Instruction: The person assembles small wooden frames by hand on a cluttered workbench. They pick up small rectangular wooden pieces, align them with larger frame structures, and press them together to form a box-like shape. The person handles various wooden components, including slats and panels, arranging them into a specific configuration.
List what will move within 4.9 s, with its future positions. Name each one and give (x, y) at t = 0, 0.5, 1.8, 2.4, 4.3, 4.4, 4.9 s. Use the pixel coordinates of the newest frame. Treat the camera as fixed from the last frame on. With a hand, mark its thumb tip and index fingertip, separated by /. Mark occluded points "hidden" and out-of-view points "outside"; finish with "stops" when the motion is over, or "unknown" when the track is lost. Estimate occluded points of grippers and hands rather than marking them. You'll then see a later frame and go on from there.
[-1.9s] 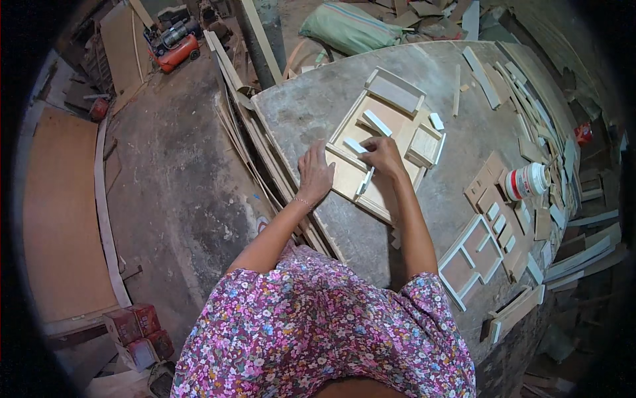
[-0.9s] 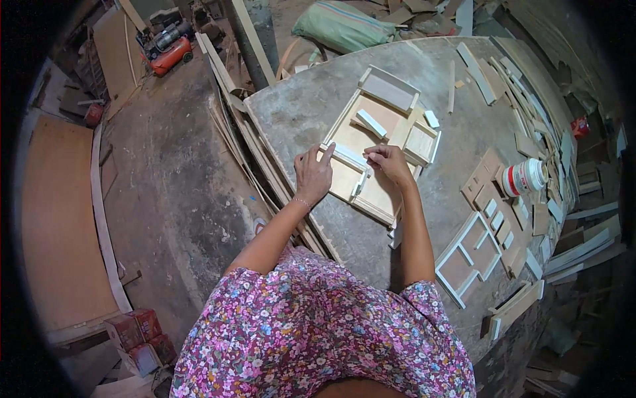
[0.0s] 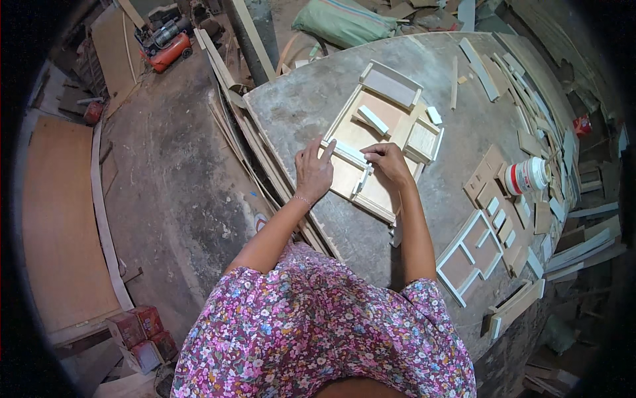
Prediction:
right hand: (365, 158)/(363, 153) (365, 157)/(363, 152) (360, 158)/(362, 151) (370, 142)/(373, 133) (351, 150)/(350, 146) (353, 148)/(352, 145) (357, 145)/(356, 146)

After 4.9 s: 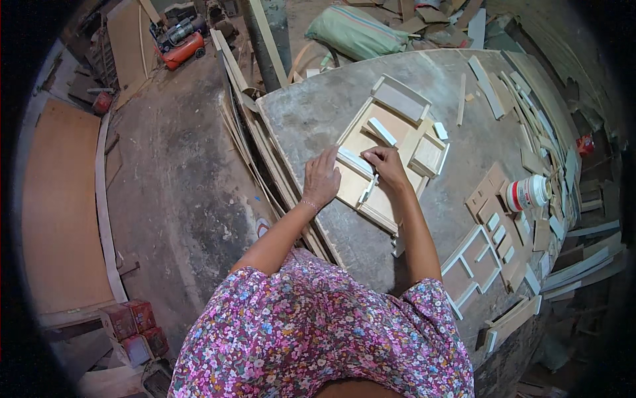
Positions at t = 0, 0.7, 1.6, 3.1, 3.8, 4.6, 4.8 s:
white wooden slat: (383, 130) (383, 130) (383, 130) (358, 137) (354, 137) stops
right hand: (364, 156)/(363, 156) (362, 162)/(358, 156) (372, 155)/(371, 157) (347, 146)/(362, 145) (338, 148)/(356, 140) (345, 149)/(353, 138) (347, 147)/(355, 137)

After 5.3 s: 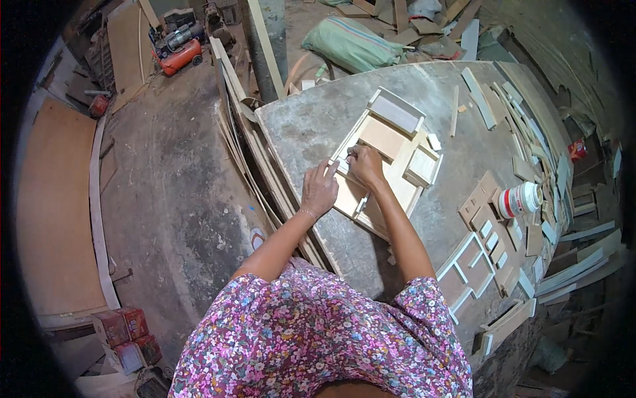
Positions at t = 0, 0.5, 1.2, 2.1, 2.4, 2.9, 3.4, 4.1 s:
right hand: (349, 158)/(349, 152) (348, 159)/(349, 153) (358, 159)/(355, 149) (354, 163)/(350, 151) (354, 162)/(350, 150) (359, 155)/(358, 144) (374, 146)/(377, 134) (371, 141)/(371, 132)

